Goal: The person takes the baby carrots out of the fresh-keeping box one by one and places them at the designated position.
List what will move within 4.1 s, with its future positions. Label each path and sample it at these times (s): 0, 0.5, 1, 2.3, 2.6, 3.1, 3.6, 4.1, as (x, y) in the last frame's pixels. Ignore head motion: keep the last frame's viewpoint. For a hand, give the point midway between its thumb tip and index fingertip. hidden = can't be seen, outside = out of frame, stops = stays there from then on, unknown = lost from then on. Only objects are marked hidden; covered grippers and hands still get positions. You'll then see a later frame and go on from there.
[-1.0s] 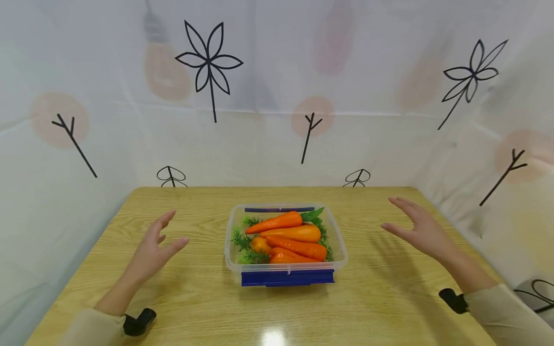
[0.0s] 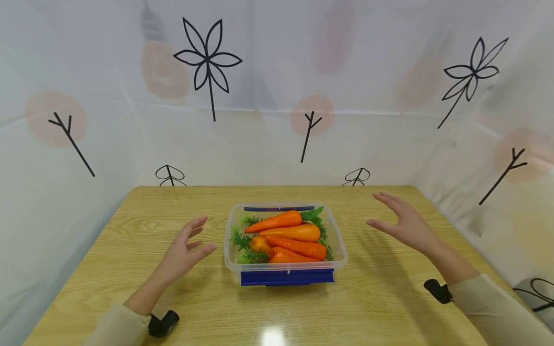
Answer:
left hand: (218, 232) (231, 235) (236, 237) stops
right hand: (380, 209) (373, 208) (364, 205) (334, 193) (328, 192) (317, 193) (305, 196) (292, 203)

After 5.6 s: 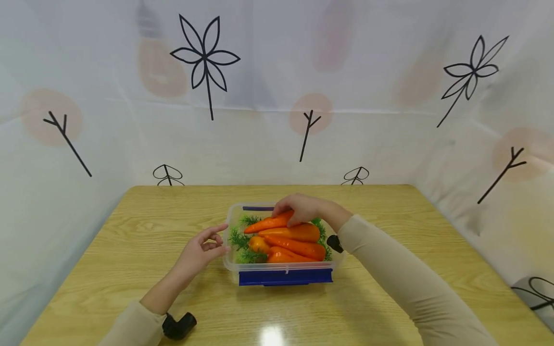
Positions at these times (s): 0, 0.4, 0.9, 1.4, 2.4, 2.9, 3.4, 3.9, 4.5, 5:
orange carrot with broad green leaves: (277, 222) (278, 222) (277, 222) (279, 219) (301, 216) (313, 218) (325, 218) (334, 220) (339, 219) (348, 218)
right hand: (287, 222) (287, 223) (287, 223) (289, 220) (312, 220) (325, 220) (337, 221) (345, 222) (347, 221) (361, 217)

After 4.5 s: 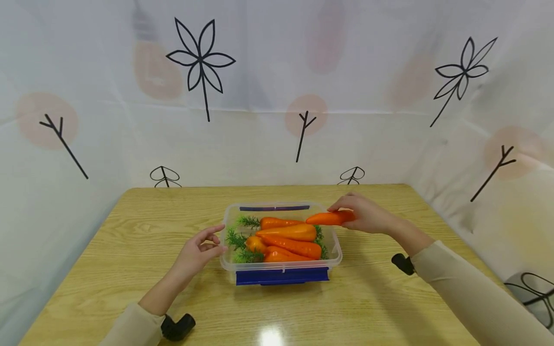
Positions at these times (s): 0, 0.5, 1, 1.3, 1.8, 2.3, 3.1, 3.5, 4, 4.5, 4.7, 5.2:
orange carrot with broad green leaves: (334, 218) (345, 216) (348, 224) (349, 230) (350, 221) (348, 216) stops
right hand: (343, 220) (356, 216) (359, 222) (359, 227) (357, 225) (357, 219) (358, 200) (346, 196) (324, 198) (301, 209) (294, 213) (282, 217)

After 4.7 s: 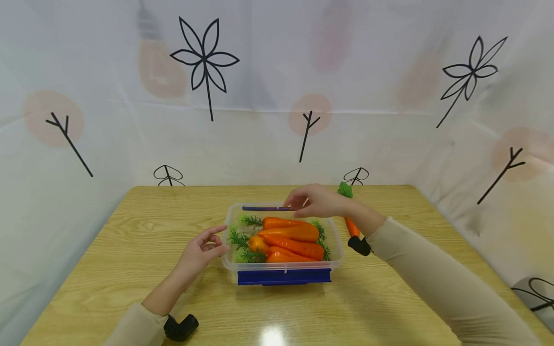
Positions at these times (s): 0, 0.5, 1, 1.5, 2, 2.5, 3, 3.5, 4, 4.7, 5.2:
yellow-orange carrot with feathery leaves: (294, 232) (294, 232) (294, 232) (294, 233) (289, 220) (270, 206) (268, 208) (284, 206) (270, 220) (280, 228) (282, 227)
right hand: (296, 213) (284, 217) (280, 231) (283, 233) (281, 215) (269, 194) (273, 195) (295, 193) (291, 214) (290, 225) (281, 223)

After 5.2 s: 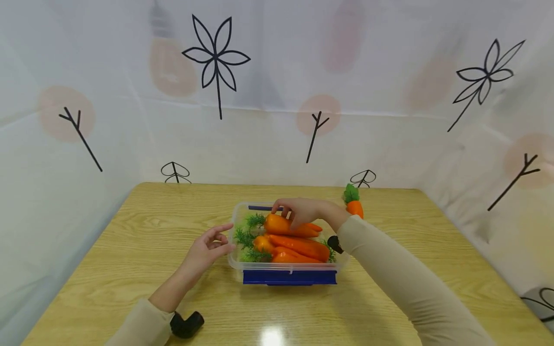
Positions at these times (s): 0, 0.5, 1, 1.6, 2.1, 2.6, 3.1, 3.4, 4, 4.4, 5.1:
yellow-orange carrot with feathery leaves: (289, 228) (291, 230) (293, 225) (300, 214) (318, 214) (332, 218) (347, 218) (353, 219) (366, 219) (373, 218) (373, 217)
right hand: (288, 223) (286, 227) (288, 221) (297, 206) (317, 204) (332, 206) (347, 206) (355, 207) (371, 205) (379, 205) (383, 204)

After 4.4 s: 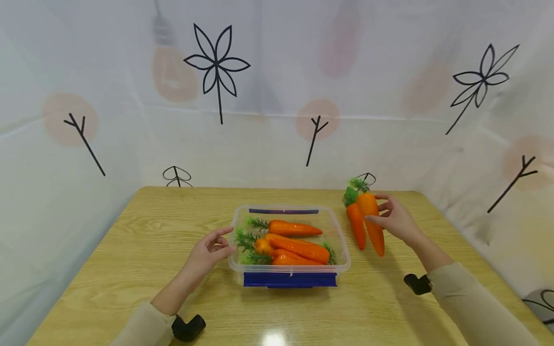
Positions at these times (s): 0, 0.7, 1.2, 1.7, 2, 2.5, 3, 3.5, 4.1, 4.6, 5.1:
right hand: (378, 207) (383, 206) (385, 209) (382, 214) (381, 215) (379, 216) (382, 217) (386, 217) (389, 204) (379, 193) (360, 192)

